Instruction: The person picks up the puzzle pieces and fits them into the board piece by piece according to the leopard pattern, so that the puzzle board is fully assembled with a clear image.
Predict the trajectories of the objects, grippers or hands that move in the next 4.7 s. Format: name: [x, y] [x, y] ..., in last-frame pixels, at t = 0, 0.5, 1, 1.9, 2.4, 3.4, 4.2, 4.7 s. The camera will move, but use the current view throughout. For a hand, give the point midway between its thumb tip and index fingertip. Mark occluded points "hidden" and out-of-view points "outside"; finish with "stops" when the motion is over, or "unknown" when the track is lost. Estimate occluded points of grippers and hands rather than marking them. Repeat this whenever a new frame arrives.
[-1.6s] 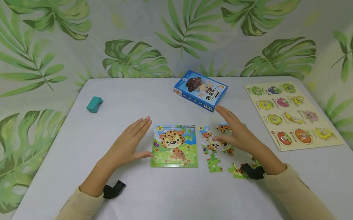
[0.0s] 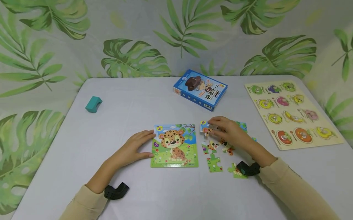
sky corner puzzle piece with yellow bird: [206, 127] [179, 128] [163, 131] stops
right hand: [211, 127] [185, 129] [169, 136] [167, 132] [167, 131] [230, 122] [230, 126] [229, 127]

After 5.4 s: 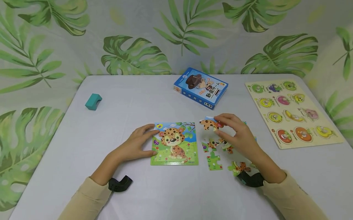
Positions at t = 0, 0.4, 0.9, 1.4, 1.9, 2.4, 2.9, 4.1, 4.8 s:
leopard forehead puzzle piece: [210, 123] [176, 129] [172, 130] stops
left hand: [161, 141] [162, 140] [166, 140] [169, 139] stops
right hand: [216, 125] [187, 130] [180, 129] [178, 130] [177, 130] [212, 122] [245, 121] [243, 127] [244, 123]

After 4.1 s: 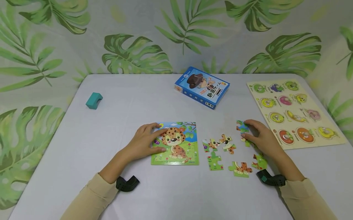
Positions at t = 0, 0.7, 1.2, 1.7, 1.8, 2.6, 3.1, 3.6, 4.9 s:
sky corner puzzle piece with tree branch: [243, 126] [246, 121] [218, 125] [190, 131] stops
left hand: [169, 138] [170, 138] [172, 138] [180, 140] [182, 142] [185, 143] [179, 139] [157, 139] unknown
right hand: [244, 127] [246, 123] [220, 127] [191, 131] [191, 132] [188, 133] [206, 126] [220, 135] [215, 145]

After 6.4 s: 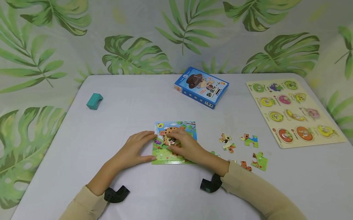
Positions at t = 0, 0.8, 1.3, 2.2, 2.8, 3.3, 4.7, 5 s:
leopard nose puzzle piece: [227, 142] [227, 142] [227, 142] [227, 142] [227, 142] [228, 143] [177, 141] [175, 141]
right hand: [170, 141] [169, 140] [168, 141] [224, 136] [230, 141] [228, 143] [180, 139] [177, 139]

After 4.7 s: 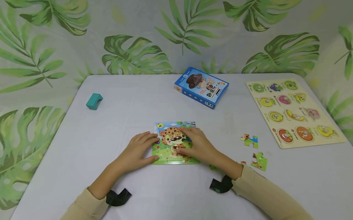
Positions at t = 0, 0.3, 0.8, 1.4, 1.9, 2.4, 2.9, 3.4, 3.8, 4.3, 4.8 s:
blue and green edge puzzle piece: [251, 141] [251, 141] [251, 141] [251, 141] [251, 141] [251, 141] [251, 140] [250, 142] [252, 138] [226, 138] [192, 142]
left hand: [162, 147] [165, 148] [171, 154] [171, 154] unknown
right hand: [180, 139] [177, 139] [176, 141] [179, 138] [227, 134] [252, 135] [250, 137] [248, 140] [249, 137] [224, 139] [190, 142]

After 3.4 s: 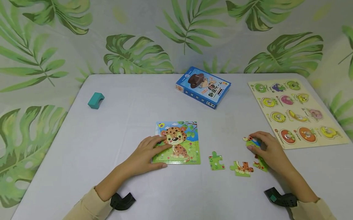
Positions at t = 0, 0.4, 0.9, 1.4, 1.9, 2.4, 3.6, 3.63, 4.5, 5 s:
blue and green edge puzzle piece: [253, 142] [254, 139] [228, 139] [194, 142] [189, 140] stops
right hand: [250, 140] [251, 137] [226, 139] [192, 142] [185, 140] [186, 141] [221, 155] [221, 156] [220, 161] [219, 157]

